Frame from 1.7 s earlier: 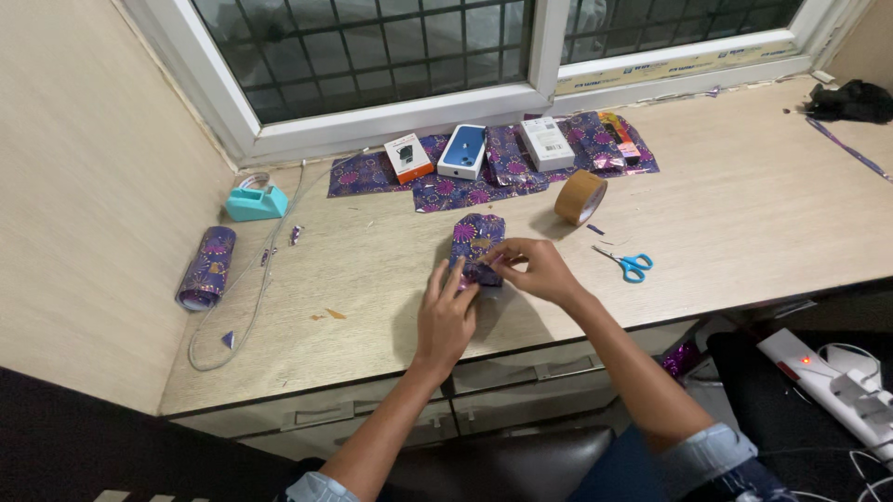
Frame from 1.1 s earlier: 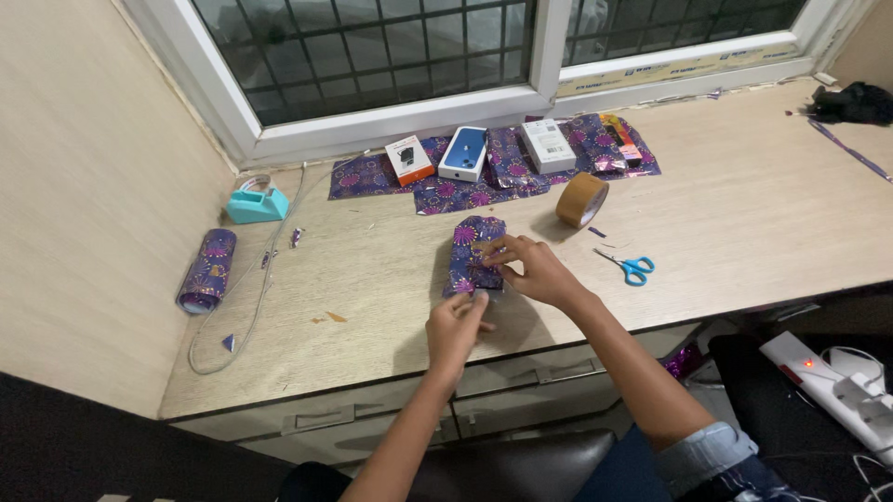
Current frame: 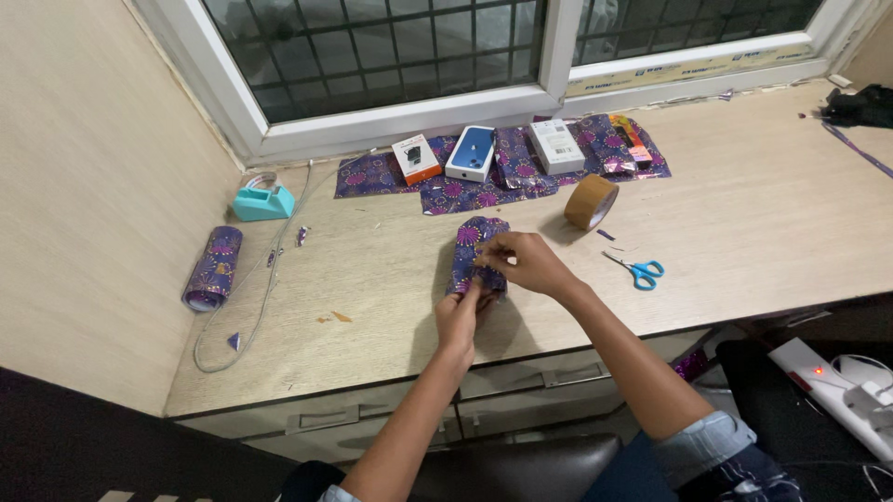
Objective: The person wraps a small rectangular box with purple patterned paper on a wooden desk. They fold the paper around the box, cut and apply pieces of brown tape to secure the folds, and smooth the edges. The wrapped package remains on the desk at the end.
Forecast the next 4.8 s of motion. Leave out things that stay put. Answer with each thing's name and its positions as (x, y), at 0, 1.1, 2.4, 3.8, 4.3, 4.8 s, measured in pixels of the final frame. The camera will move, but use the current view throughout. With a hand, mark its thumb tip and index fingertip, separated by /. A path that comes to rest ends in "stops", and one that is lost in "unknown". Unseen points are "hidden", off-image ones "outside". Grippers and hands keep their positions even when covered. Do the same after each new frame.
left hand: (475, 278)/(487, 286) (471, 285)/(484, 284) (476, 288)/(473, 311) (465, 279)/(476, 264) (445, 277)/(450, 256) (460, 291)/(463, 263)
right hand: (482, 261)/(484, 252) (485, 270)/(485, 261) (500, 259)/(483, 246) (512, 281)/(501, 260) stops

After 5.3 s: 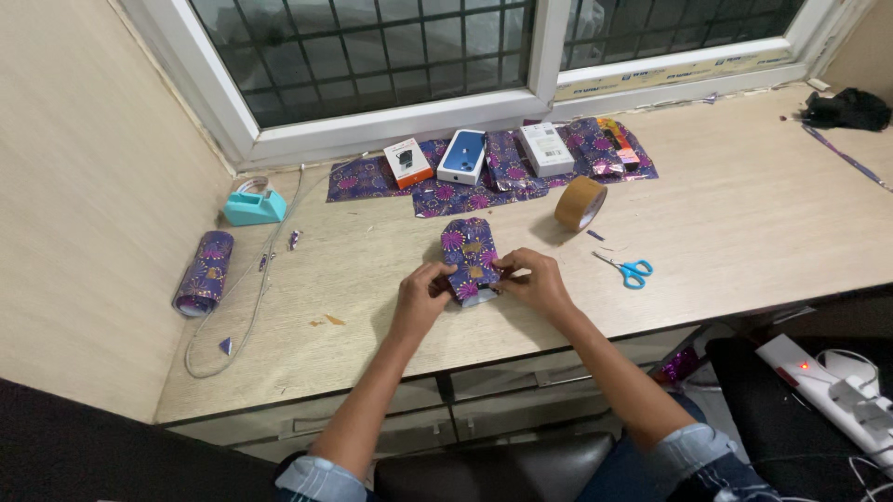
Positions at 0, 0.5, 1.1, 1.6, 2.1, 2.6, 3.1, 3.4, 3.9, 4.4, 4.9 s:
left hand: (454, 289)/(454, 268) (454, 294)/(460, 281) (457, 300)/(461, 298) (465, 304)/(461, 296) (463, 294)/(468, 280) (464, 296)/(460, 271) (457, 288)/(448, 259) (448, 279)/(440, 250) (445, 278)/(447, 266) (448, 284)/(449, 264) (453, 284)/(450, 277)
right hand: (495, 283)/(494, 265) (498, 286)/(496, 280) (497, 290)/(492, 286) (502, 293)/(495, 285) (498, 285)/(498, 261) (502, 281)/(495, 267) (497, 277)/(490, 260) (496, 271)/(489, 256) (497, 269)/(492, 261) (490, 276)/(490, 253) (492, 275)/(493, 271)

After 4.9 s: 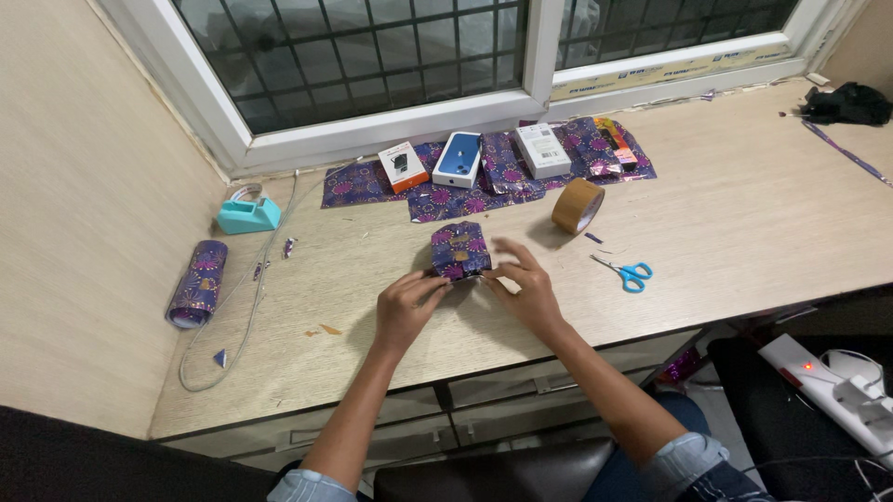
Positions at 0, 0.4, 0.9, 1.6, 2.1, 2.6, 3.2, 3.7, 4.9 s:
left hand: (446, 291)/(444, 283) (448, 287)/(435, 266) (452, 293)/(446, 266) (452, 293)/(447, 264) (453, 296)/(449, 278) (460, 291)/(449, 277) (464, 290)/(447, 281) (463, 287)/(446, 279) (451, 288)/(450, 278)
right hand: (486, 281)/(486, 277) (485, 284)/(486, 278) (487, 284)/(489, 280) (481, 290)/(479, 276) (488, 287)/(482, 282) (484, 286)/(483, 258) (491, 281)/(481, 256) (490, 293)/(480, 274) (487, 282)/(480, 272)

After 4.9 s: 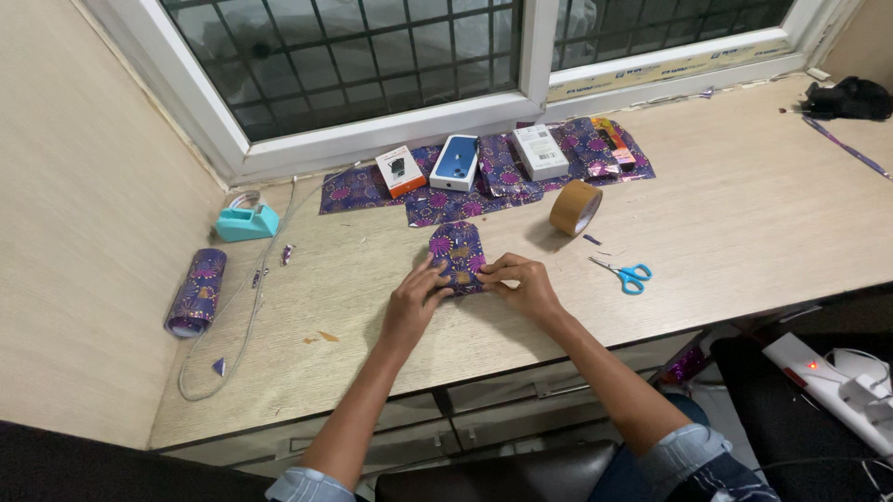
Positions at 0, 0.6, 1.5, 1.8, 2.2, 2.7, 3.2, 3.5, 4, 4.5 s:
box wrapped in purple patterned paper: (458, 259) (439, 252) (394, 244) stops
brown tape roll: (575, 209) (575, 209) (575, 209) (573, 206) (520, 233) (449, 270) (458, 275) stops
left hand: (450, 293)/(449, 283) (434, 278)/(433, 272) (397, 275)/(382, 255) (408, 278)/(393, 260) (473, 300)/(464, 276) (470, 296)/(453, 274) (474, 307)/(462, 278) stops
right hand: (486, 286)/(478, 276) (494, 275)/(479, 264) (545, 232)/(552, 223) (556, 229)/(583, 210) (506, 260)/(509, 253) (470, 308)/(474, 287) (479, 282)/(477, 263) (482, 281)/(477, 270) (481, 272)/(481, 266) (487, 261)/(485, 257)

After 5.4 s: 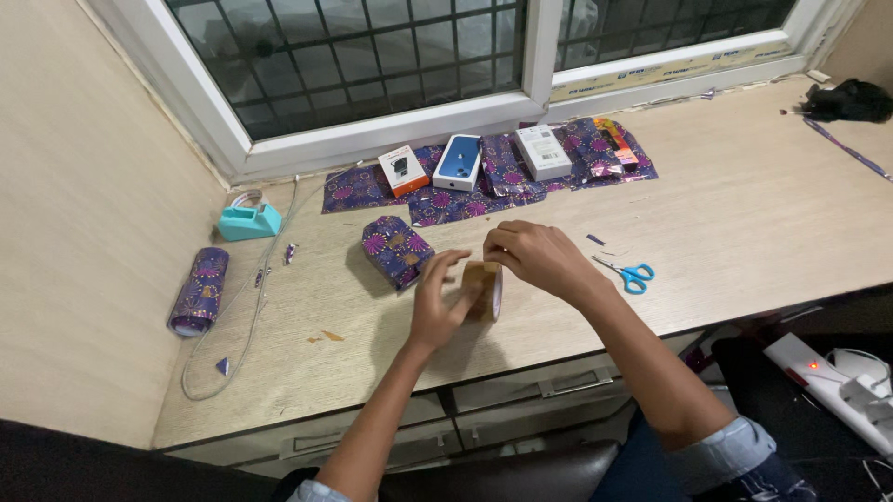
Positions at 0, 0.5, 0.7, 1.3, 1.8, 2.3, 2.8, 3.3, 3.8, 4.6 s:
brown tape roll: (481, 290) (491, 292) (492, 291) (489, 295) (494, 297) (497, 294) (499, 296) (502, 299) (502, 302) (503, 289)
blue-handled scissors: (627, 275) (627, 275) (627, 275) (627, 275) (626, 274) (619, 279) (564, 282) (548, 282) (544, 278) (603, 263)
left hand: (481, 284)/(470, 253) (499, 271)/(498, 259) (498, 266)/(495, 260) (494, 253)/(493, 252) (497, 255)/(496, 253) (502, 256)/(500, 255) (507, 259)/(503, 258) (512, 261)/(509, 259) (515, 264)/(511, 261) (500, 244)/(501, 243)
right hand: (493, 256)/(497, 252) (501, 261)/(502, 253) (501, 248)/(503, 242) (496, 320)/(507, 317) (629, 278)/(630, 259) (637, 287)/(624, 274) (579, 298)/(569, 276) (562, 300)/(554, 272) (559, 291)/(548, 271) (615, 271)/(610, 264)

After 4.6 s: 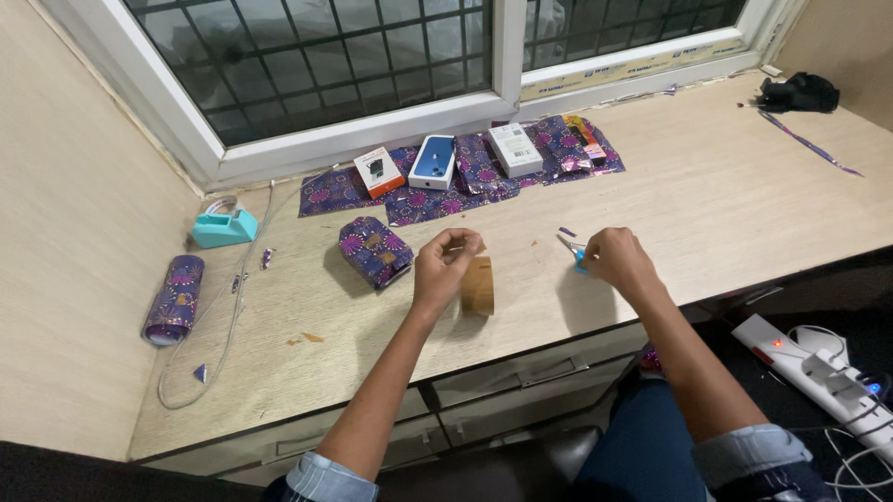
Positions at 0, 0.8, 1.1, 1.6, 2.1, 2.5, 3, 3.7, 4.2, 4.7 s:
box wrapped in purple patterned paper: (375, 251) (375, 251) (375, 251) (375, 251) (375, 251) (375, 251) (387, 250) (442, 256) stops
brown tape roll: (477, 286) (477, 286) (477, 286) (477, 284) (496, 259) (535, 213) (535, 217) stops
small piece of brown tape: (474, 247) (442, 301) (447, 301) (489, 261) (521, 211) (568, 169) (559, 181) (453, 253) stops
left hand: (477, 240)/(478, 239) (436, 290)/(438, 276) (439, 294)/(438, 277) (414, 279)/(414, 274) (430, 286)/(426, 278) (425, 296)/(419, 279) (410, 284)/(393, 249) (446, 301)/(442, 272) (442, 300)/(440, 289) (445, 294)/(445, 276)
right hand: (590, 262)/(586, 256) (450, 315)/(449, 300) (452, 312)/(446, 299) (481, 283)/(486, 264) (478, 271)/(527, 213) (516, 223)/(572, 172) (507, 231)/(562, 190) (462, 296)/(459, 247) (469, 286)/(457, 247) (468, 283)/(459, 245)

